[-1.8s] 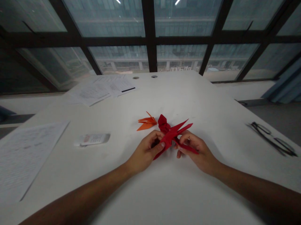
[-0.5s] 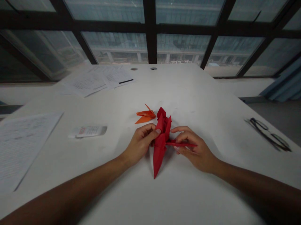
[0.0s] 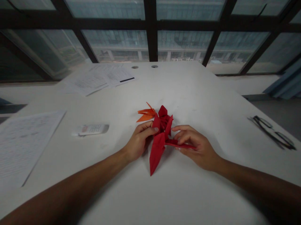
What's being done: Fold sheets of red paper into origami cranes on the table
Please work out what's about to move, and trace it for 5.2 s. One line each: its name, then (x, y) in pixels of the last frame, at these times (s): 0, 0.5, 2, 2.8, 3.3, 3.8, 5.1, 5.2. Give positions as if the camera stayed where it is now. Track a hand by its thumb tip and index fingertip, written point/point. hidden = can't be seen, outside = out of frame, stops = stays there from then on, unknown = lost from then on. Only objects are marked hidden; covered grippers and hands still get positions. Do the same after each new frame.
large red origami paper crane: (161, 139) (167, 140) (175, 141) (166, 143) (174, 143) (170, 138) (174, 139) (174, 137)
left hand: (161, 130)/(160, 132) (163, 131)/(160, 133) (172, 140)/(169, 137) (166, 134)/(165, 125) (173, 153)/(177, 139) (170, 145)/(171, 141) (171, 153)/(174, 150) (169, 150)/(173, 147)
right hand: (178, 148)/(180, 148) (181, 137)/(181, 135) (183, 137)/(183, 136) (181, 146)/(182, 144) (183, 129)/(186, 128) (185, 129)/(189, 128) (184, 132)/(188, 129) (182, 134)/(183, 128)

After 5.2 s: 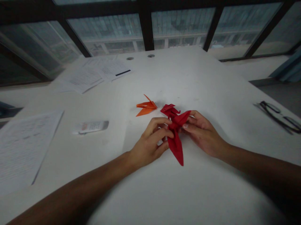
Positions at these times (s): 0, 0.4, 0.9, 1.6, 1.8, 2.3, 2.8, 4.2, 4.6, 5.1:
large red origami paper crane: (175, 129) (175, 128) (172, 130) (171, 127) (171, 128) (173, 128) (171, 130) (165, 118) (163, 115) (168, 128)
left hand: (171, 142)/(174, 139) (169, 134)/(168, 131) (167, 131)/(167, 125) (171, 131)/(168, 123) (169, 133)/(169, 123) (168, 143)/(169, 136) (170, 128)/(166, 124) (159, 119)/(156, 119) (156, 116)/(155, 114) (163, 125)/(163, 122)
right hand: (183, 125)/(184, 119) (180, 127)/(181, 121) (178, 131)/(178, 126) (179, 131)/(180, 128) (180, 130)/(181, 127) (183, 124)/(183, 121) (182, 130)/(182, 128) (187, 130)/(181, 114) (188, 127)/(184, 115) (187, 129)/(184, 108)

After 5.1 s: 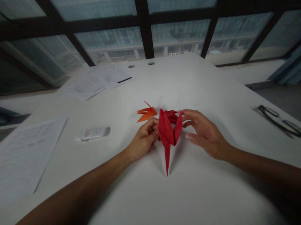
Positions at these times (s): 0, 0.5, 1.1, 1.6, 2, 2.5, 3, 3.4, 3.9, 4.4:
large red origami paper crane: (168, 133) (167, 137) (173, 135) (169, 133) (171, 133) (173, 136) (178, 136) (176, 136) (175, 138) (177, 132)
left hand: (163, 131)/(163, 128) (165, 130)/(165, 128) (161, 130)/(167, 122) (170, 135)/(166, 126) (173, 140)/(169, 125) (174, 141)/(168, 124) (175, 148)/(170, 116) (172, 139)/(173, 135) (171, 140)/(174, 140) (173, 143)/(163, 111)
right hand: (187, 134)/(183, 114) (181, 145)/(182, 143) (185, 146)/(183, 151) (184, 145)/(181, 136) (176, 142)/(175, 137) (176, 141)/(177, 144) (179, 132)/(185, 140) (180, 129)/(181, 140) (177, 138)/(175, 139) (177, 136)/(178, 134)

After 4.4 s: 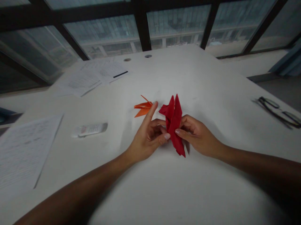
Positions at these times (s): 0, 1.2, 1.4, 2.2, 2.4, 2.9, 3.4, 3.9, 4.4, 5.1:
large red origami paper crane: (174, 126) (171, 133) (171, 132) (171, 134) (171, 131) (176, 144) (171, 135) (171, 135) (170, 145) (172, 131)
left hand: (171, 137)/(160, 105) (171, 135)/(164, 120) (169, 130)/(165, 117) (171, 134)/(166, 127) (167, 130)/(164, 114) (175, 151)/(173, 138) (170, 139)/(163, 133) (169, 134)/(165, 131) (169, 136)/(167, 137) (166, 127)/(163, 124)
right hand: (175, 130)/(176, 128) (175, 134)/(175, 136) (176, 132)/(175, 124) (176, 132)/(177, 127) (177, 128)/(177, 119) (176, 135)/(178, 133) (176, 132)/(177, 130) (177, 139)/(171, 129) (180, 147)/(181, 142) (176, 127)/(177, 126)

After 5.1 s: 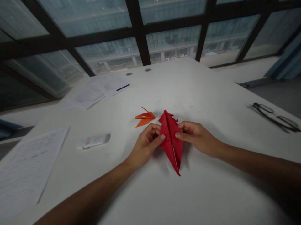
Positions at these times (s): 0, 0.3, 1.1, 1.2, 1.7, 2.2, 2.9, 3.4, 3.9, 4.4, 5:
large red origami paper crane: (171, 140) (173, 138) (171, 142) (171, 142) (170, 137) (172, 139) (173, 146) (170, 145) (170, 143) (171, 140) (172, 135)
left hand: (165, 136)/(162, 133) (162, 135)/(165, 135) (171, 143)/(165, 142) (170, 142)/(165, 143) (159, 134)/(156, 139) (163, 140)/(161, 131) (167, 140)/(167, 138) (166, 139)/(163, 137) (164, 138)/(162, 136) (164, 138)/(160, 130) (158, 142)/(166, 139)
right hand: (174, 135)/(176, 134) (180, 131)/(173, 125) (177, 142)/(175, 136) (177, 143)/(175, 137) (178, 135)/(179, 132) (179, 133)/(177, 130) (173, 146)/(177, 136) (173, 152)/(174, 142) (179, 142)/(174, 137) (184, 134)/(179, 126) (190, 126)/(180, 127)

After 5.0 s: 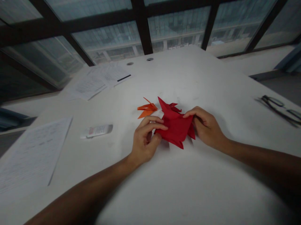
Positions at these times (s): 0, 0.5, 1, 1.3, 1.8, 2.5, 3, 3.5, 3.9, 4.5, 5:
large red origami paper crane: (175, 126) (173, 124) (173, 131) (171, 131) (171, 132) (171, 132) (175, 138) (176, 131) (174, 132) (180, 142) (176, 131)
left hand: (160, 133)/(168, 130) (162, 127)/(162, 126) (168, 132)/(169, 127) (166, 129)/(165, 130) (170, 133)/(167, 121) (167, 130)/(164, 116) (171, 133)/(172, 133) (173, 131)/(172, 131) (172, 130)/(175, 132) (175, 134)/(175, 138) (169, 127)/(168, 132)
right hand: (193, 118)/(183, 119) (185, 121)/(184, 114) (185, 149)/(181, 157) (183, 161)/(178, 159) (181, 165)/(173, 159) (179, 129)/(178, 118) (181, 129)/(181, 132) (181, 124)/(180, 128) (177, 134)/(181, 131) (177, 131)/(181, 133) (185, 125)/(188, 132)

